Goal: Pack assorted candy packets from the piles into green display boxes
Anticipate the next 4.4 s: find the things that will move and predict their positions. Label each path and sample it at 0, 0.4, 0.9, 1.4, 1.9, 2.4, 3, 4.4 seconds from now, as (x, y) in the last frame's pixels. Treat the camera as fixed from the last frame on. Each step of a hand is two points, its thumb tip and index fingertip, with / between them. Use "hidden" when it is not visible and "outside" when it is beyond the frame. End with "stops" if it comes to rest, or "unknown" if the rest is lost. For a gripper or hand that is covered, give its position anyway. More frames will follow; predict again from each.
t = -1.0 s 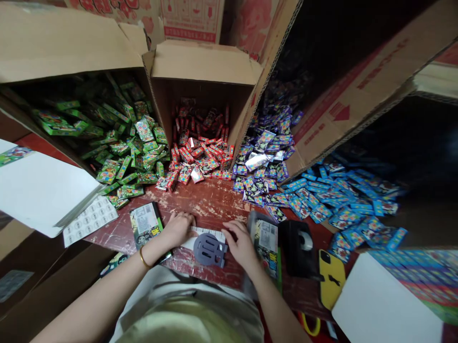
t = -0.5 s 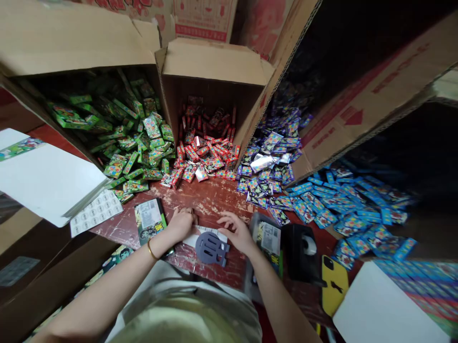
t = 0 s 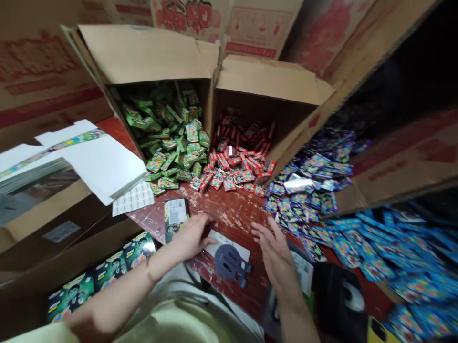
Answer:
green printed candy display box: (176, 219) (171, 233) (179, 284) (187, 291) (203, 281) (210, 285) (210, 298) (207, 292)
left hand: (208, 242)/(203, 236) (176, 252)/(174, 264) (194, 250)/(192, 231) (208, 249)/(203, 237) (188, 283)/(198, 277) (217, 268)/(202, 226) (218, 248)/(209, 240) (213, 244)/(209, 224)
right hand: (259, 234)/(270, 215) (184, 234)/(201, 206) (207, 229)/(233, 203) (207, 236)/(221, 204) (232, 229)/(238, 208) (239, 247)/(260, 222) (240, 263)/(263, 250) (234, 268)/(254, 255)

